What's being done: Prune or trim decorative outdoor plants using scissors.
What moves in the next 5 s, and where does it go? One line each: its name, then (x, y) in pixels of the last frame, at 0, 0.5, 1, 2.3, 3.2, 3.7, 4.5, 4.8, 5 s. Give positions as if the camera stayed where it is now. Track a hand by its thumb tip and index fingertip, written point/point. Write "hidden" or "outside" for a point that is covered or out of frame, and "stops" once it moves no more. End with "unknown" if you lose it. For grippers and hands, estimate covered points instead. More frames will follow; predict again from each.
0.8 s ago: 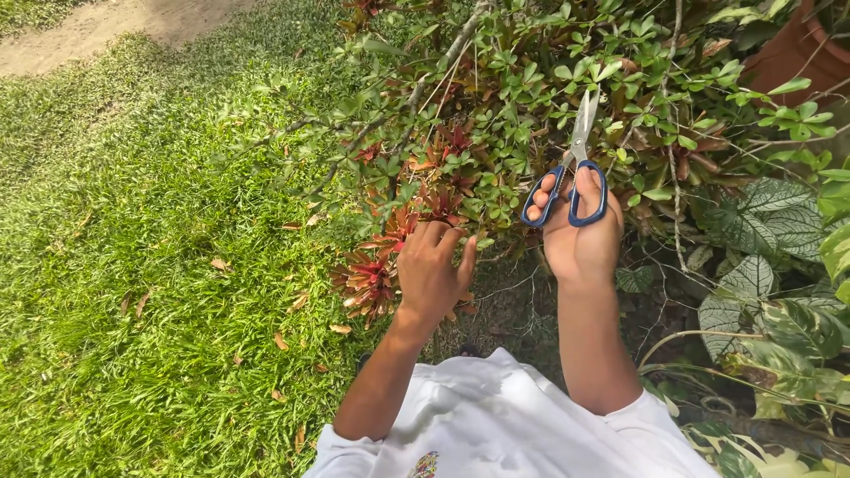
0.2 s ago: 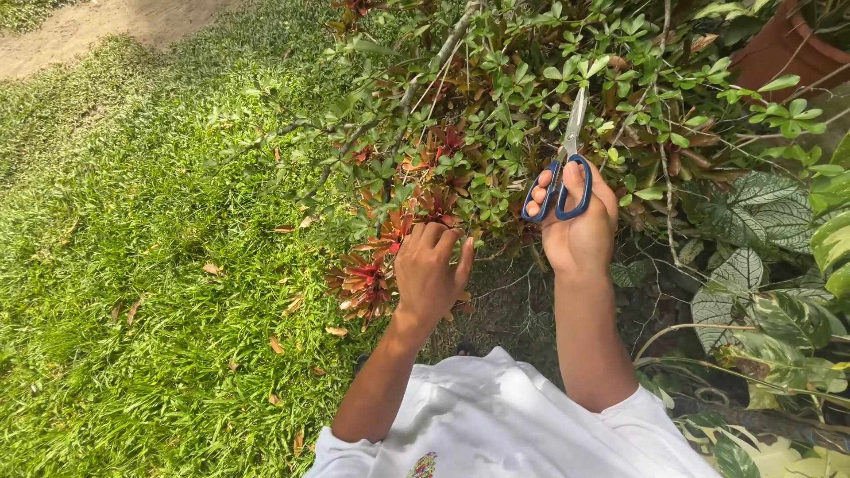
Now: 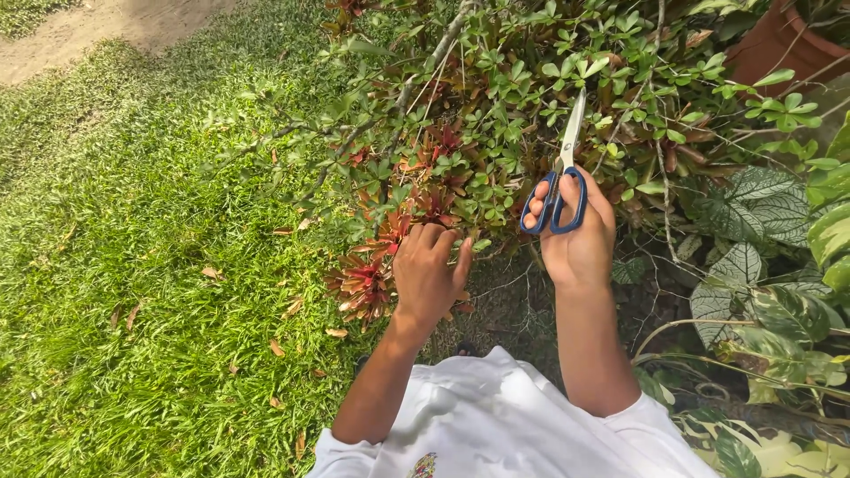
blue-handled scissors: (563, 167) (580, 177) (580, 179) (580, 180) (581, 170) (525, 201) (491, 236) (475, 258) (478, 272)
left hand: (469, 241)/(456, 238) (476, 244)/(464, 240) (476, 244)/(462, 240) (472, 243)/(460, 239) (467, 239)/(455, 237) (461, 244)/(448, 242) (449, 264)/(437, 260) (443, 269)/(430, 266) (441, 273)/(429, 269)
right hand: (572, 179)/(561, 175) (601, 193)/(566, 176) (601, 192)/(568, 179) (600, 190)/(570, 177) (595, 184)/(572, 167) (547, 220)/(507, 198) (493, 274)/(483, 237) (482, 295)/(470, 253) (484, 306)/(469, 267)

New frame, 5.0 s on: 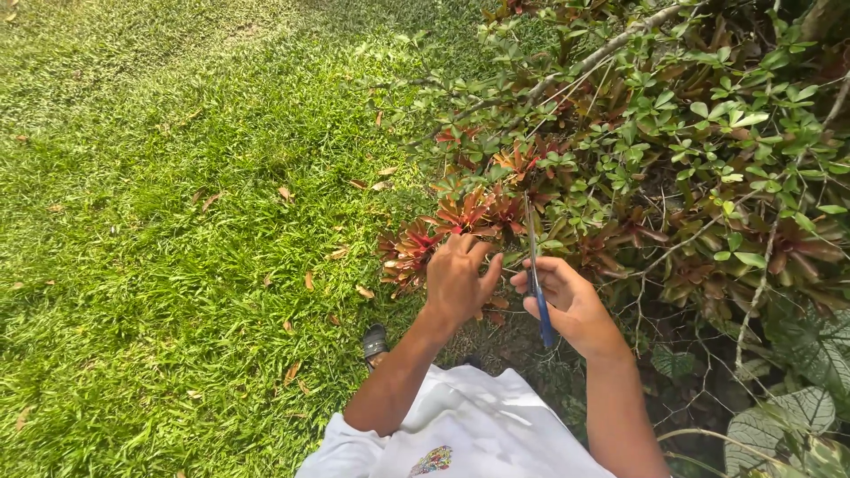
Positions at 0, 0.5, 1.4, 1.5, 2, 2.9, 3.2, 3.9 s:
blue-handled scissors: (535, 270) (541, 294) (594, 314) (592, 310) (603, 290) (599, 281) (625, 291) (684, 329)
left hand: (500, 257)/(490, 248) (505, 260)/(493, 252) (537, 263)/(528, 254) (546, 260)/(535, 251) (538, 258)/(536, 247) (525, 257)/(532, 246) (522, 265)/(535, 249) (541, 277)/(560, 252)
right hand: (527, 301)/(527, 263) (537, 317)/(537, 289) (584, 335)/(584, 312) (581, 332)/(587, 309) (598, 308)/(594, 288) (592, 301)/(595, 279) (611, 307)/(613, 282) (677, 354)/(670, 314)

